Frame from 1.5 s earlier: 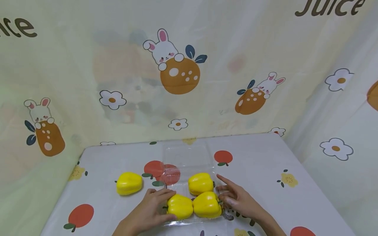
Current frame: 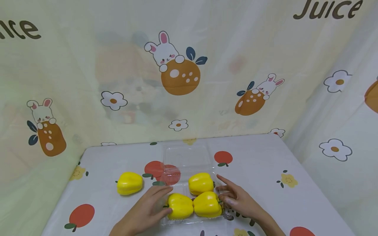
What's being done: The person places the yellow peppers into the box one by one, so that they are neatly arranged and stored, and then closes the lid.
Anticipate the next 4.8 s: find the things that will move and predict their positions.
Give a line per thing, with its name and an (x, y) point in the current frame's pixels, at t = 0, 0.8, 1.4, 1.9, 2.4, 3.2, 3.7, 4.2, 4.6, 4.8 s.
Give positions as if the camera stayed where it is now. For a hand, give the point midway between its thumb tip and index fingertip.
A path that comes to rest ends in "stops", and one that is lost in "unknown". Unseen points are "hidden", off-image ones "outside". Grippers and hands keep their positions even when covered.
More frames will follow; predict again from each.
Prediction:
yellow bell pepper: (130, 184) (130, 184) (130, 184) (130, 184) (130, 183) (131, 185) (131, 186) (133, 184) (138, 181) (140, 180)
left hand: (181, 197) (161, 187) (142, 180) (134, 176) (135, 175) (138, 178) (139, 178) (141, 176) (146, 174) (148, 172)

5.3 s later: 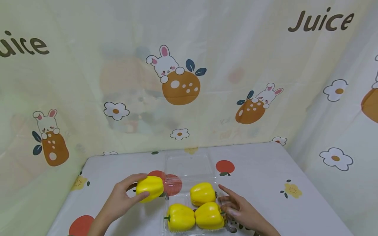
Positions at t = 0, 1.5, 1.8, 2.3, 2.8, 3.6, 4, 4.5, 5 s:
yellow bell pepper: (150, 188) (170, 189) (173, 189) (176, 190) (177, 191) (178, 192) stops
left hand: (157, 181) (177, 183) (181, 183) (184, 184) (185, 184) (185, 186) (185, 186) (184, 188) (185, 191)

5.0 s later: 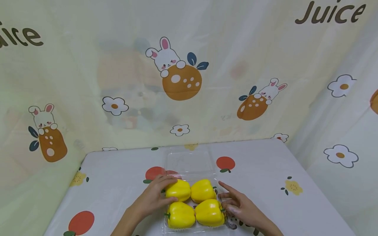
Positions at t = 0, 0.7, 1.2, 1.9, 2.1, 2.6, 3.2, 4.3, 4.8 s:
left hand: (185, 188) (185, 185) (185, 188) (187, 188) (186, 186) (171, 175) (166, 171) (172, 184) (171, 186)
right hand: (226, 189) (226, 189) (225, 188) (226, 189) (225, 189) (227, 180) (224, 172) (218, 164) (218, 163)

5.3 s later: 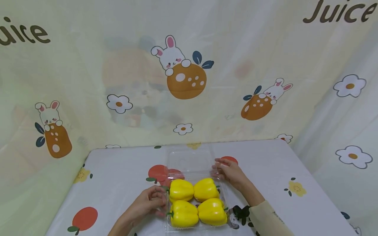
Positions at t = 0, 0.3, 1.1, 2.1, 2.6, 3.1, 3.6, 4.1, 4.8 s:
left hand: (174, 192) (175, 194) (174, 196) (175, 196) (174, 196) (174, 195) (175, 196) (174, 198) (174, 210)
right hand: (220, 160) (221, 160) (223, 156) (226, 156) (227, 160) (231, 169) (232, 176) (233, 184) (232, 188)

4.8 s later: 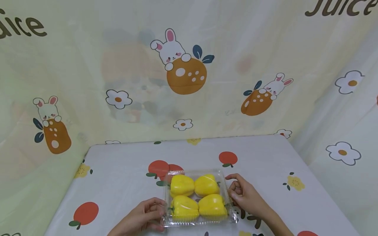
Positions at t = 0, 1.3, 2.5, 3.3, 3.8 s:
yellow bell pepper: (182, 186) (182, 186) (180, 175) stops
clear plastic clamshell box: (197, 197) (197, 196) (194, 186) stops
left hand: (174, 204) (176, 219) (176, 205) stops
right hand: (231, 183) (237, 217) (230, 204) stops

